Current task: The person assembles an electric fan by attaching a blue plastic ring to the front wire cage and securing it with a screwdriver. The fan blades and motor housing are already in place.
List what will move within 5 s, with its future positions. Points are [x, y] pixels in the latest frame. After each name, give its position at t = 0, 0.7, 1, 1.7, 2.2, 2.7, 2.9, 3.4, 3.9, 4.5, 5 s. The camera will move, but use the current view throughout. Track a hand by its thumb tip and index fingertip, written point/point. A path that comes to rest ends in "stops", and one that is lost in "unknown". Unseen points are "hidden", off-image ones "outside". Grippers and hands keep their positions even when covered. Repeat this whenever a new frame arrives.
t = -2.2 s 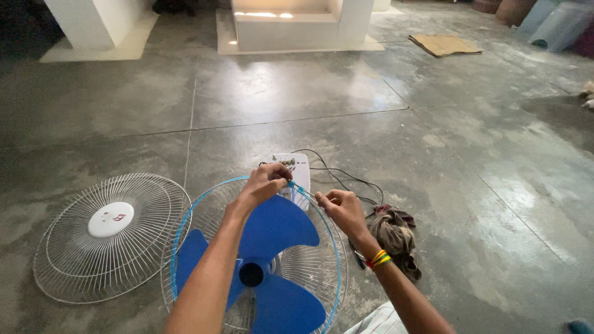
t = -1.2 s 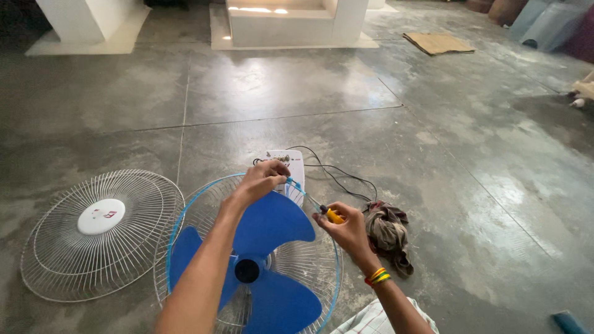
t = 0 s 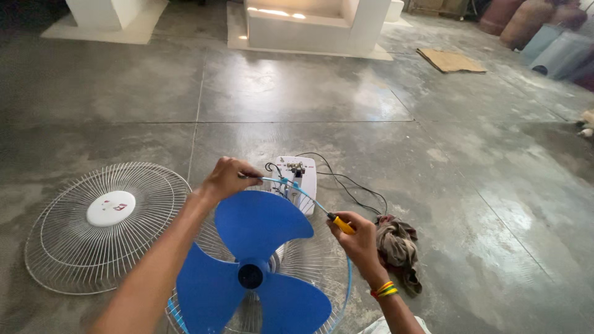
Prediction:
yellow-handled screwdriver: [338, 222] [340, 231] [349, 248] [355, 288] [354, 289] [357, 293] [355, 294] [356, 291] [357, 286] [300, 181] [298, 178]
left hand: [259, 183]/[262, 176] [166, 237]/[162, 227] [150, 285]/[146, 279] [160, 302]/[158, 309] [159, 303]/[158, 311] [161, 304]/[154, 301] [161, 307]/[157, 307] [179, 216]/[167, 203] [273, 177]/[275, 169] [271, 184]/[268, 177] [272, 184]/[272, 174]
right hand: [328, 224]/[331, 216] [334, 232]/[341, 229] [341, 247]/[349, 246] [342, 285]/[348, 299] [342, 285]/[351, 301] [342, 289]/[347, 303] [339, 289]/[349, 308] [341, 287]/[347, 297] [340, 280]/[351, 291] [291, 188]/[294, 186] [284, 188]/[288, 185]

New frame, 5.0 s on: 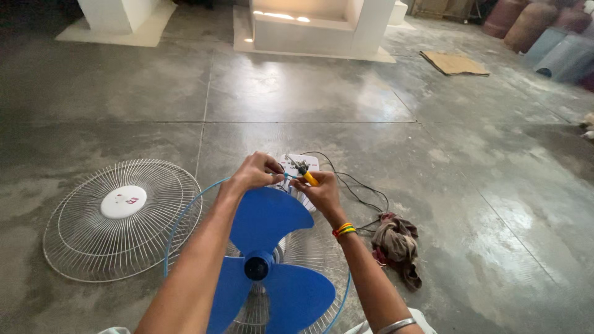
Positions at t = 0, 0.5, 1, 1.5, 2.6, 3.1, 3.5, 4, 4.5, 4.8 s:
left hand: [280, 180]/[280, 171] [279, 172]/[274, 166] [276, 171]/[274, 174] [277, 168]/[274, 173] [273, 171]/[273, 171] [277, 171]/[275, 174] stops

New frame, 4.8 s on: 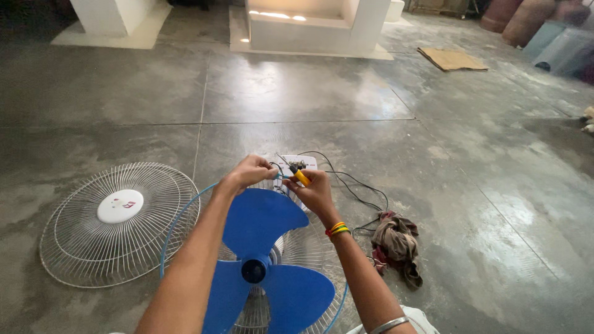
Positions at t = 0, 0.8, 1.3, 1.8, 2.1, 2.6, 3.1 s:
yellow-handled screwdriver: [298, 173] [298, 172] [299, 173] [299, 174] [297, 175] [313, 179] [330, 196]
left hand: [275, 173]/[272, 173] [275, 171]/[274, 172] [277, 172]/[273, 173] [274, 172]/[274, 171] [275, 172]/[269, 177] [231, 185]/[225, 169] [186, 215]/[186, 211]
right hand: [283, 182]/[290, 181] [285, 181]/[290, 180] [284, 182]/[289, 180] [285, 182]/[290, 180] [283, 183]/[291, 183] [297, 185]/[303, 180] [320, 199]/[322, 199]

